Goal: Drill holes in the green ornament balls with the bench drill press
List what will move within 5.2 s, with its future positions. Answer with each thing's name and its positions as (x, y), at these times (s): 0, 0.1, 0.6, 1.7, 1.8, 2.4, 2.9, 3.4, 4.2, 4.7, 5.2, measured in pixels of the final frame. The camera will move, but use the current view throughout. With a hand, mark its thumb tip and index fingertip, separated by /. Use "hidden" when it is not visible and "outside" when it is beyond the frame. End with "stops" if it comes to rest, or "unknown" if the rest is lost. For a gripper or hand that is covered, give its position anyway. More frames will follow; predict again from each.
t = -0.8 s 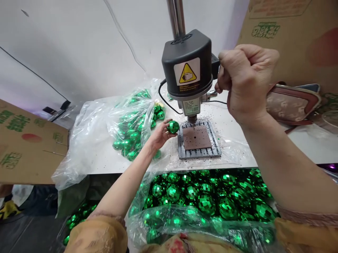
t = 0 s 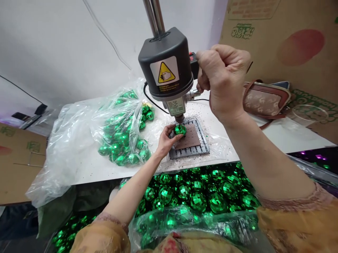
green faceted ornament ball: (180, 131) (181, 131) (184, 133) (185, 133) (184, 133) (210, 193) hidden hidden hidden hidden hidden
drill press lever with red knob: (203, 82) (203, 82) (201, 83) (200, 100) (200, 101) (203, 89) (203, 76) (206, 60) (208, 67) stops
clear plastic bag of green balls: (195, 198) (195, 198) (195, 198) (195, 198) (195, 198) (195, 198) (195, 198) (195, 198) (193, 204) (189, 220) (193, 228)
left hand: (183, 135)/(176, 126) (184, 135)/(177, 126) (188, 138)/(181, 129) (188, 138)/(181, 129) (188, 138)/(182, 129) (214, 198)/(209, 181) (210, 214)/(213, 189) outside outside outside (136, 246)/(146, 244)
right hand: (197, 50)/(209, 81) (197, 50)/(209, 82) (196, 53)/(211, 84) (204, 105)/(216, 121) (203, 108)/(215, 124) (198, 45)/(211, 74) (194, 39)/(202, 46) (214, 17)/(200, 36) (160, 229)/(152, 200) (175, 245)/(170, 229) outside/(233, 250)

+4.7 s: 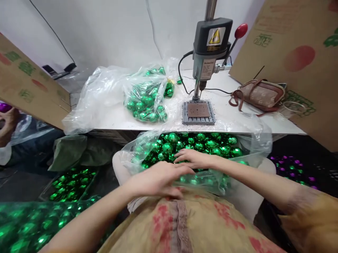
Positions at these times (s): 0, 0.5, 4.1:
clear plastic bag of green balls: (190, 156) (195, 151) (189, 153)
left hand: (182, 188)/(188, 181) (170, 129)/(175, 131) (123, 141)/(118, 142)
right hand: (178, 166)/(173, 163) (225, 154)/(221, 157) (224, 140)/(216, 135)

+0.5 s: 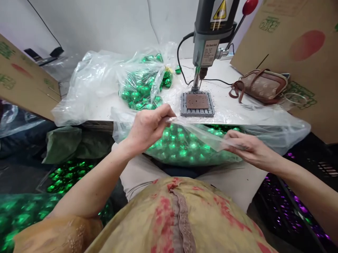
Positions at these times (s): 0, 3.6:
left hand: (166, 118)/(172, 121) (116, 132)/(111, 134)
right hand: (223, 145)/(219, 148) (222, 131)/(214, 127)

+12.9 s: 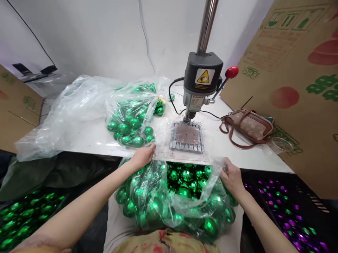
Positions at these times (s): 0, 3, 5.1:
clear plastic bag of green balls: (177, 195) outside outside

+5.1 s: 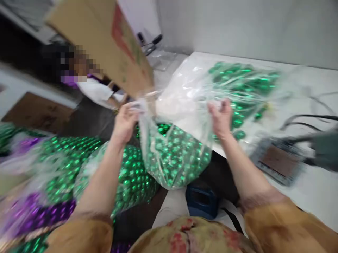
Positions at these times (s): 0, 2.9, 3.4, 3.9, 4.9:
clear plastic bag of green balls: (174, 149) (162, 145) stops
blue plastic stool: (202, 200) hidden hidden (255, 217) (255, 217)
left hand: (130, 108)/(130, 106) (226, 148)/(223, 142) (222, 146)/(219, 141) (221, 146)/(217, 144) (220, 149)/(220, 146)

